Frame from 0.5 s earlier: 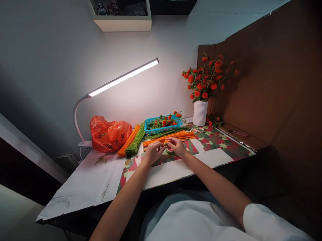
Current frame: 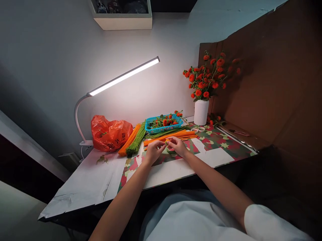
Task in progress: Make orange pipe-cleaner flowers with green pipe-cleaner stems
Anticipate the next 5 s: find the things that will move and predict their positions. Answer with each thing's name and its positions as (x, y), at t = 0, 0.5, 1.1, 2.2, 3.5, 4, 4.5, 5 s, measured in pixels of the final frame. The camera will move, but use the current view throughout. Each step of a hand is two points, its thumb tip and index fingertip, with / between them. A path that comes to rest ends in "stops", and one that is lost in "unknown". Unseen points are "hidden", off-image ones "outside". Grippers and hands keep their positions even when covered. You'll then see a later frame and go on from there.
small orange pipe-cleaner flower with green stem: (167, 142) (166, 143) (167, 145) (166, 143) (165, 142) (166, 142) (166, 142) (158, 137)
left hand: (166, 145)/(166, 146) (167, 144)/(167, 149) (167, 147)/(167, 148) (167, 148)/(168, 148) (165, 143)/(165, 146) (166, 145)/(167, 147) (167, 146)/(169, 148) (161, 140)/(162, 140)
right hand: (166, 142)/(166, 140) (166, 142)/(167, 141) (165, 144)/(165, 143) (170, 143)/(164, 141) (168, 140)/(165, 140) (168, 139)/(168, 142) (167, 141)/(167, 142) (173, 138)/(171, 140)

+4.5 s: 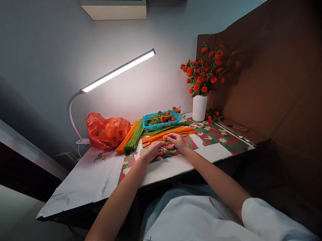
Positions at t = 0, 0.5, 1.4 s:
small orange pipe-cleaner flower with green stem: (165, 139) (156, 134) (159, 135)
left hand: (165, 143)/(168, 144) (160, 137)/(160, 137) (162, 139)/(161, 139)

